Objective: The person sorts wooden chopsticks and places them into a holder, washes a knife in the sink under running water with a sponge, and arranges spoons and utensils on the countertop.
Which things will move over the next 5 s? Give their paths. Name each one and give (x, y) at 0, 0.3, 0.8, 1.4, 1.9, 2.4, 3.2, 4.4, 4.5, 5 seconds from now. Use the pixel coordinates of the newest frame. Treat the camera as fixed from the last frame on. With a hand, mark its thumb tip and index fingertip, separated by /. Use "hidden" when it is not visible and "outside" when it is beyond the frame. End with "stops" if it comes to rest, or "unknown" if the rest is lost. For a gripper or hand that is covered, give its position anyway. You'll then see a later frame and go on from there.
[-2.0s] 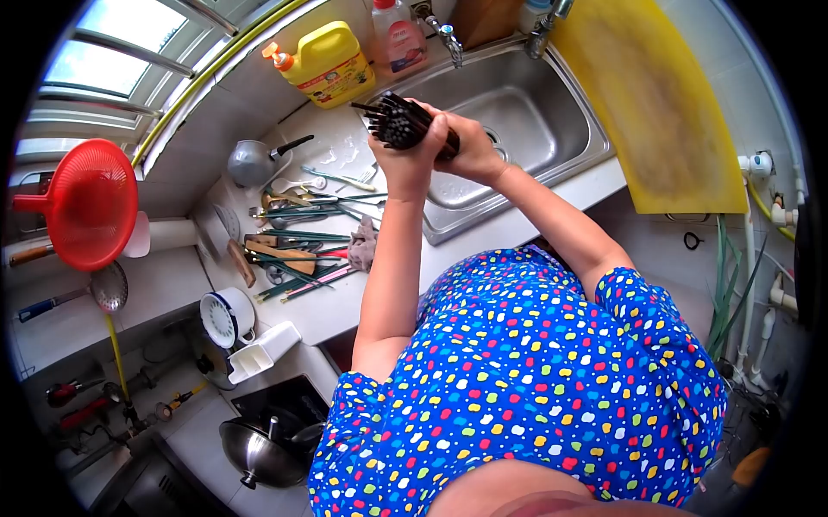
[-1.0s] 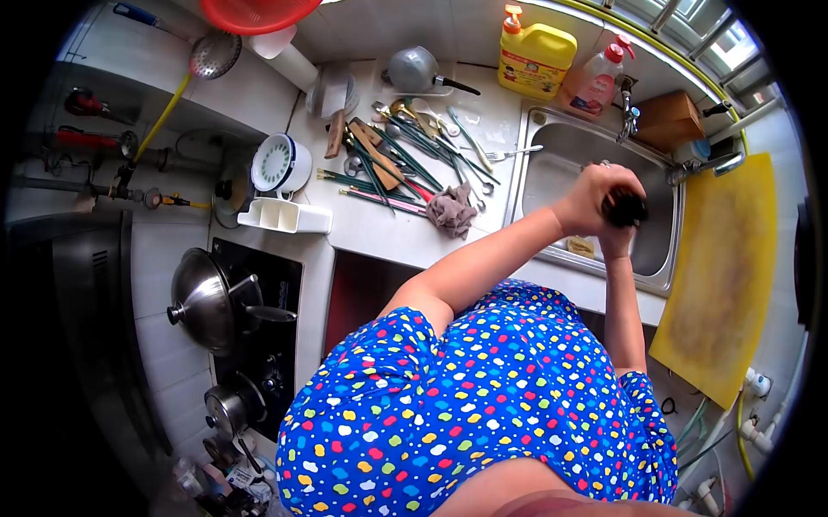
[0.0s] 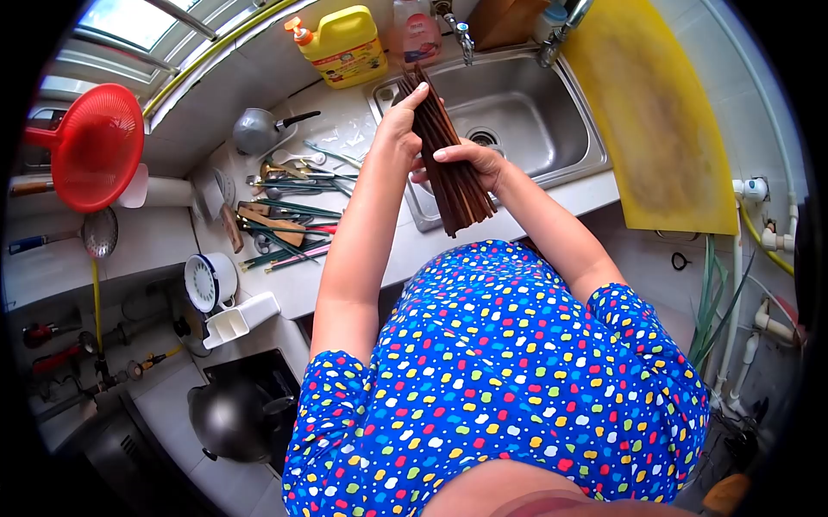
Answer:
bundle of dark wooden chopsticks: (444, 153) (447, 161) (482, 145) (526, 140) (512, 136) (483, 149) (471, 149) (464, 146) (464, 145) (468, 140)
white plastic utensil holder: (241, 319) (241, 319) (241, 319) (264, 310) (382, 223) (367, 207) (388, 170) (398, 158) stops
left hand: (424, 82)/(432, 94) (453, 103)/(437, 102) (279, 242)/(248, 241) (290, 321)/(274, 316) (394, 292)/(384, 287) (365, 264)/(365, 264) (379, 231)/(394, 209) (438, 165)/(436, 134) (437, 164)/(434, 131) (438, 159)/(439, 126)
right hand: (438, 156)/(418, 149) (441, 167)/(426, 163) (489, 155)/(457, 128) (530, 142)/(509, 116) (515, 137)/(493, 115) (481, 147)/(465, 129) (464, 152)/(451, 136) (483, 127)/(453, 128) (482, 128)/(453, 128) (469, 134)/(449, 130)

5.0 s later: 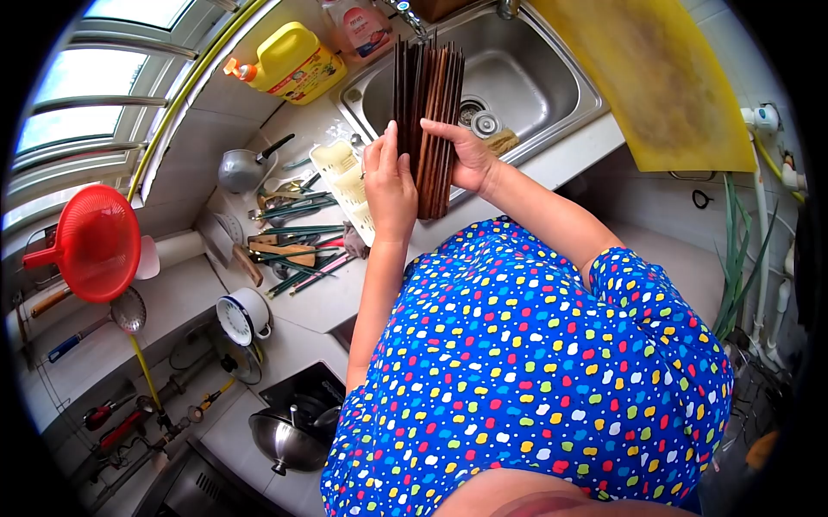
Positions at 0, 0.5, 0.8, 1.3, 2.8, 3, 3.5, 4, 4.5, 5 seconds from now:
few brown wooden chopsticks: hidden hidden hidden hidden hidden hidden (393, 160) (310, 233) (317, 230) (346, 219)
left hand: (404, 157)/(392, 124) (399, 156)/(382, 130) (403, 148)/(398, 127) (412, 137)/(408, 128) (428, 166)/(415, 163) (423, 166)/(414, 160) (412, 176)/(413, 163) (355, 223)/(347, 216) (352, 218)/(347, 211) (360, 217)/(319, 211)
right hand: (427, 121)/(406, 122) (429, 129)/(403, 133) (436, 121)/(404, 125) (445, 110)/(408, 104) (425, 118)/(398, 131) (424, 121)/(400, 126) (434, 131)/(404, 119) (438, 124)/(408, 107) (442, 119)/(413, 105) (442, 111)/(410, 106)

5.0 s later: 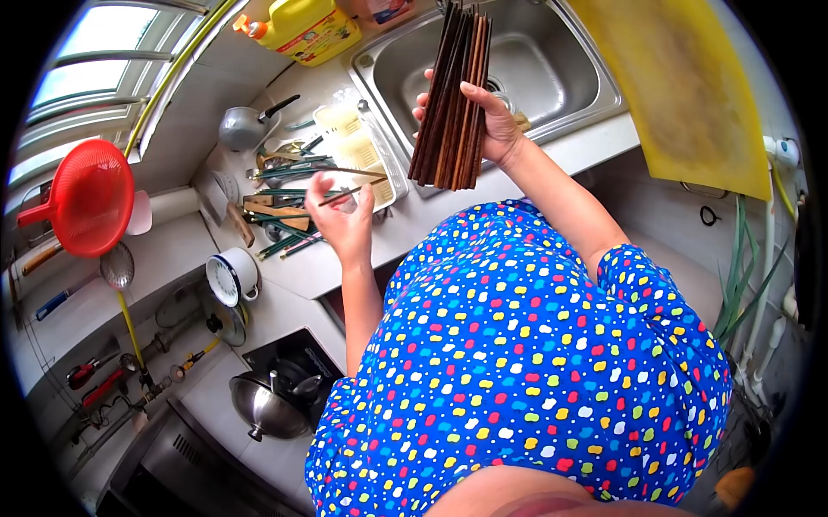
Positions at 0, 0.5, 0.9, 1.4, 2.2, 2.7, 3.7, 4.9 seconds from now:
few brown wooden chopsticks: (349, 185) (349, 235) stops
pair of brown wooden chopsticks: hidden hidden hidden hidden hidden (433, 158) (240, 168) (346, 194)
left hand: (364, 185)/(321, 174) (433, 167)/(434, 160) (429, 160)/(423, 148) (429, 149)/(417, 142) (431, 165)/(429, 162) (428, 180)/(443, 177) (265, 173)/(278, 161) (362, 210)/(346, 153)
right hand: (465, 85)/(430, 76) (482, 69)/(436, 72) (490, 66)/(440, 65) (480, 69)/(436, 67) (460, 94)/(435, 72) (467, 98)/(429, 74) stops

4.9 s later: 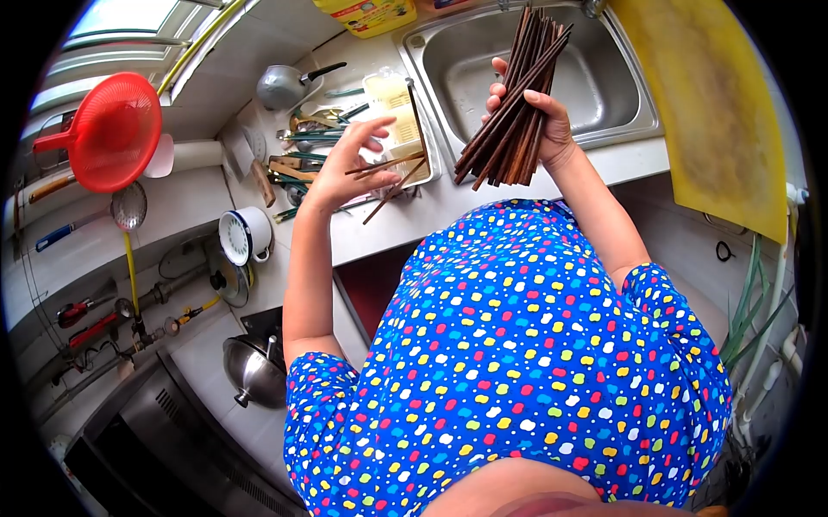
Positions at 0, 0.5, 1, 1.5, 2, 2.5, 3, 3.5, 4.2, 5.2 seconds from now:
bundle of dark wooden chopsticks: (517, 101) (523, 98) (520, 93) (514, 89) (513, 87) (514, 87) (510, 88) (512, 94) (517, 90) (525, 84)
pair of brown wooden chopsticks: (386, 165) (398, 189) (398, 189) (398, 189) (398, 189) (398, 189) (398, 189) (398, 189) (398, 189) hidden
pair of brown wooden chopsticks: hidden hidden hidden hidden hidden hidden (483, 94) (417, 61) (358, 189) hidden
left hand: (401, 183)/(395, 124) (377, 244)/(409, 157) (481, 149)/(504, 131) (501, 127)/(501, 113) (490, 139)/(479, 121) (484, 129)/(479, 113) (485, 139)/(488, 124) (443, 125)/(445, 117) (404, 165)/(407, 156) (491, 176)/(510, 146)
right hand: (531, 96)/(495, 63) (532, 89)/(504, 63) (523, 79)/(495, 64) (524, 72)/(488, 65) (514, 75)/(483, 80) (511, 75)/(487, 74) (507, 82)/(481, 78) (511, 89)/(496, 63) (519, 86)/(506, 61) (538, 65)/(505, 51)

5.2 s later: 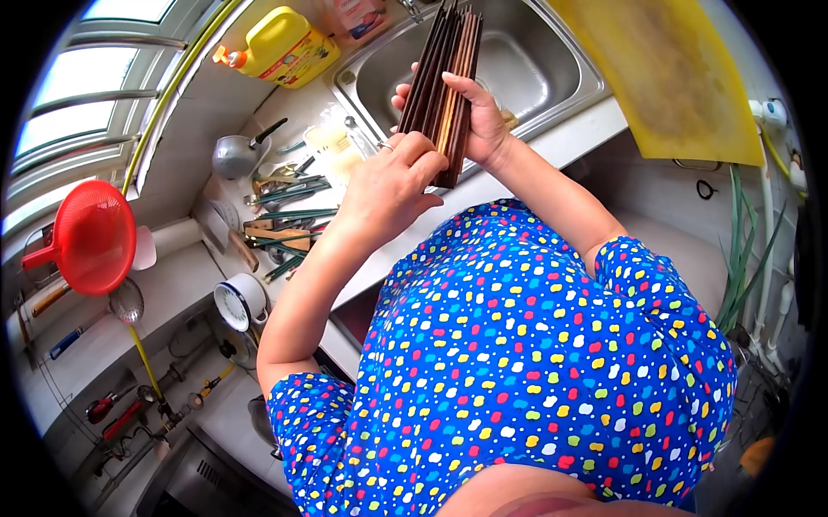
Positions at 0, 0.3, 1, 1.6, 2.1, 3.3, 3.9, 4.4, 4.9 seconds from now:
bundle of dark wooden chopsticks: (441, 97) (442, 93) (438, 90) (452, 66) (455, 70) (446, 99) stops
pair of brown wooden chopsticks: hidden hidden hidden hidden hidden (255, 158) (311, 228) (323, 221) (351, 262)
left hand: (434, 199)/(442, 166) (427, 189)/(440, 159) (428, 151)/(418, 137) (431, 140)/(417, 124) (435, 143)/(417, 129) (320, 212)/(324, 211) (362, 203)/(361, 194) (364, 202)/(368, 195) (363, 206)/(374, 197)
right hand: (450, 73)/(416, 69) (448, 88)/(408, 72) (441, 96)/(394, 82) (453, 74)/(416, 54) (451, 76)/(415, 58) (451, 84)/(424, 60) unknown

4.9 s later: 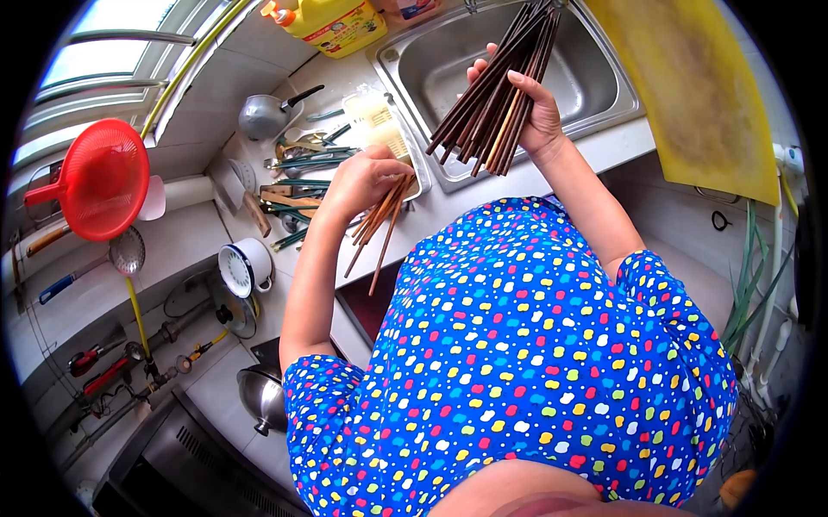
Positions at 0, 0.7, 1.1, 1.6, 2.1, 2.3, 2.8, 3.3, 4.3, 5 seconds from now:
bundle of dark wooden chopsticks: (503, 90) (507, 85) (507, 83) (506, 78) (503, 74) (502, 75) (503, 70) (502, 70) (490, 78) (505, 83)
pair of brown wooden chopsticks: (379, 235) (407, 222) stops
pair of dark wooden chopsticks: hidden hidden hidden hidden hidden hidden hidden hidden (472, 89) (309, 114)
left hand: (396, 182)/(409, 175) (426, 282)/(437, 204) (431, 193)/(437, 157) (466, 174)/(480, 149) (460, 157)/(469, 134) (468, 150)/(458, 126) (472, 141)/(453, 129) (476, 140)/(459, 129) (465, 112)/(474, 128) (366, 157)/(370, 151)
right hand: (513, 76)/(492, 49) (544, 57)/(499, 47) (549, 53)/(497, 44) (513, 62)/(480, 46) (504, 74)/(469, 53) (499, 68)/(463, 57) (506, 54)/(467, 57) (504, 55)/(465, 59) (479, 76)/(461, 58) (521, 60)/(501, 46)

